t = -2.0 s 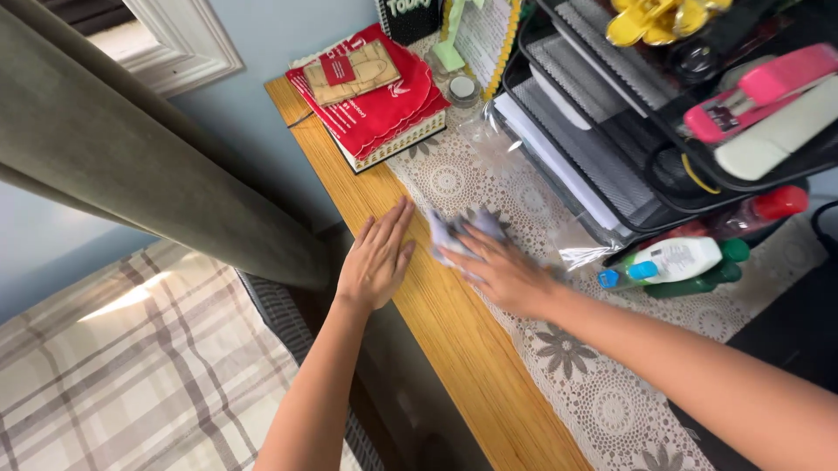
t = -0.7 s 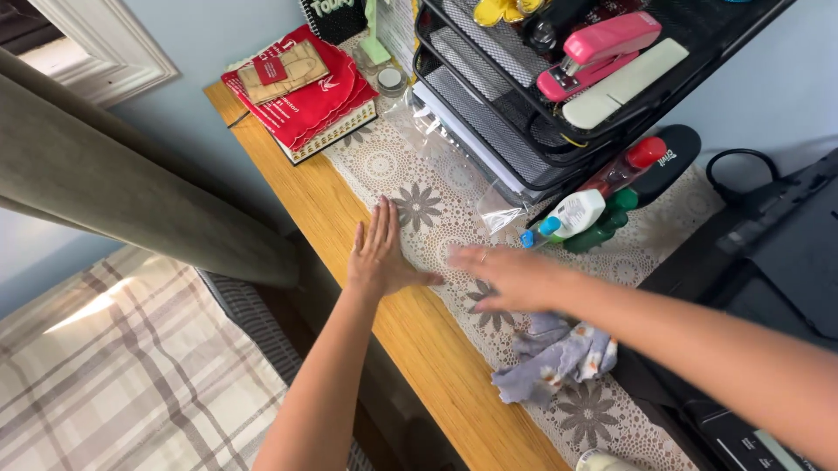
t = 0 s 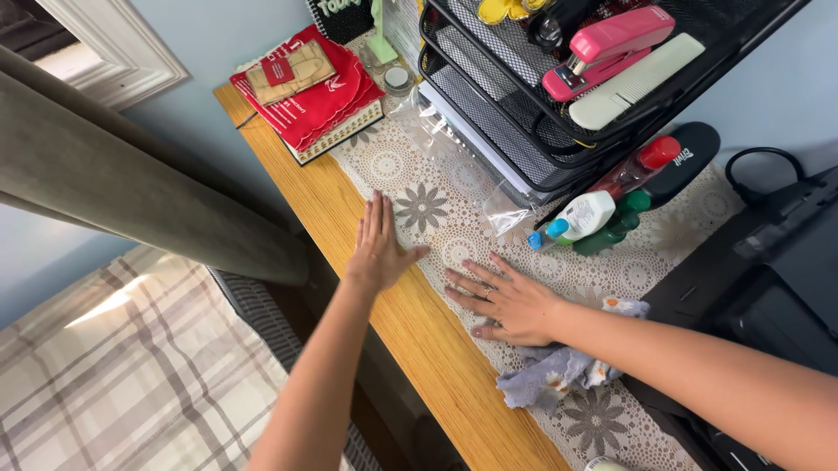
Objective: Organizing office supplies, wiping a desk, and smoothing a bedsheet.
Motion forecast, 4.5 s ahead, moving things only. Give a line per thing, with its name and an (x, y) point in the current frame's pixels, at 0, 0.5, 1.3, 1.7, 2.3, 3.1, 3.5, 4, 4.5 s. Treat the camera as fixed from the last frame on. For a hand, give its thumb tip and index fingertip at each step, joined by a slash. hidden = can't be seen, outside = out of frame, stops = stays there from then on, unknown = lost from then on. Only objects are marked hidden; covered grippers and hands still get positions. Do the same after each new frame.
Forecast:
folded red printed cloth: (321, 102) (321, 102) (321, 102) (314, 94) (321, 109) (373, 181) (384, 190) (380, 196) (380, 196)
folded tan cloth: (291, 72) (291, 72) (291, 72) (284, 71) (298, 85) (349, 163) (354, 171) (354, 160) (350, 150)
small red tag with cord: (276, 69) (276, 69) (276, 69) (271, 68) (284, 83) (359, 189) (364, 198) (366, 191) (366, 191)
left hand: (431, 259)/(384, 198) (409, 219)/(376, 197) (353, 171)/(340, 123) (315, 149)/(319, 105) (326, 155)/(332, 124) (375, 241)/(390, 212) (386, 248)/(396, 224) (335, 180)/(312, 151) (272, 117)/(275, 80)
right hand: (471, 337)/(445, 290) (463, 327)/(434, 280) (383, 250)/(372, 202) (386, 238)/(371, 189) (400, 221)/(384, 180) (418, 211)/(405, 186) (422, 239)/(407, 203) (410, 196)/(398, 167) (340, 123)/(344, 108)

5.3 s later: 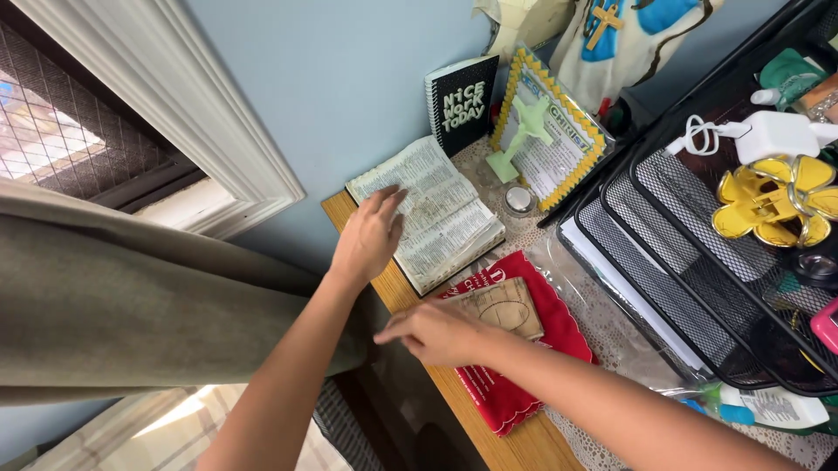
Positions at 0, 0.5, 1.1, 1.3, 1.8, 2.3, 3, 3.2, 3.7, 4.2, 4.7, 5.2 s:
small red tag with cord: (502, 353) (502, 353) (502, 353) (502, 353) (502, 353) (502, 353) (502, 353) (502, 353) (512, 366) (503, 328) (493, 309) (493, 309)
left hand: (399, 218)/(403, 193) (431, 230)/(416, 194) (446, 246)/(449, 222) (439, 249)/(453, 226) (461, 253)/(437, 198) (449, 220)/(435, 181) (417, 217)/(410, 179) (392, 213)/(373, 178) (484, 366)/(492, 317) (500, 370)/(483, 307) (495, 379)/(450, 312) (487, 381)/(447, 310)
right hand: (407, 338)/(385, 337) (478, 253)/(477, 224) (488, 219)/(487, 193) (478, 201)/(491, 165) (467, 225)/(468, 194) (451, 251)/(474, 197) (460, 262)/(474, 209) (475, 276)/(483, 222) (506, 339)/(515, 320) (508, 329)/(512, 313) (515, 338)/(522, 302) (533, 345)/(520, 306)

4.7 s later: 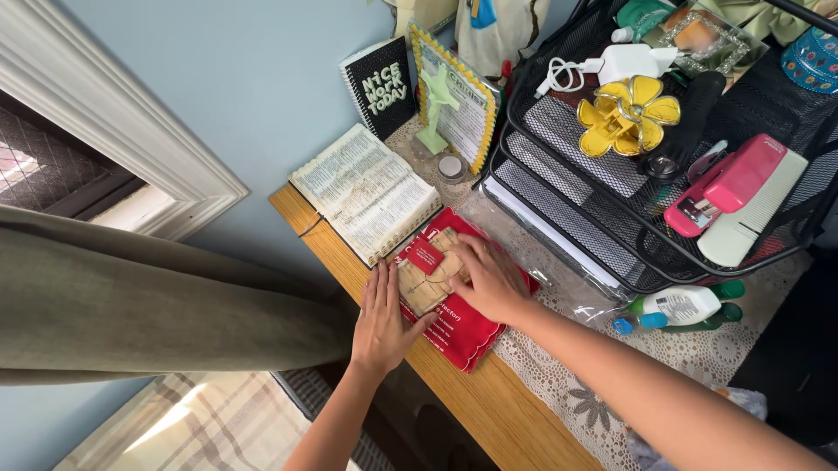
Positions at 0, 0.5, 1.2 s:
folded tan cloth: (432, 272) (432, 272) (451, 259)
left hand: (436, 314)/(387, 262) (430, 317)/(384, 261) (450, 264)/(427, 236)
right hand: (452, 277)/(454, 245) (470, 282)/(456, 250) (486, 294)/(478, 258)

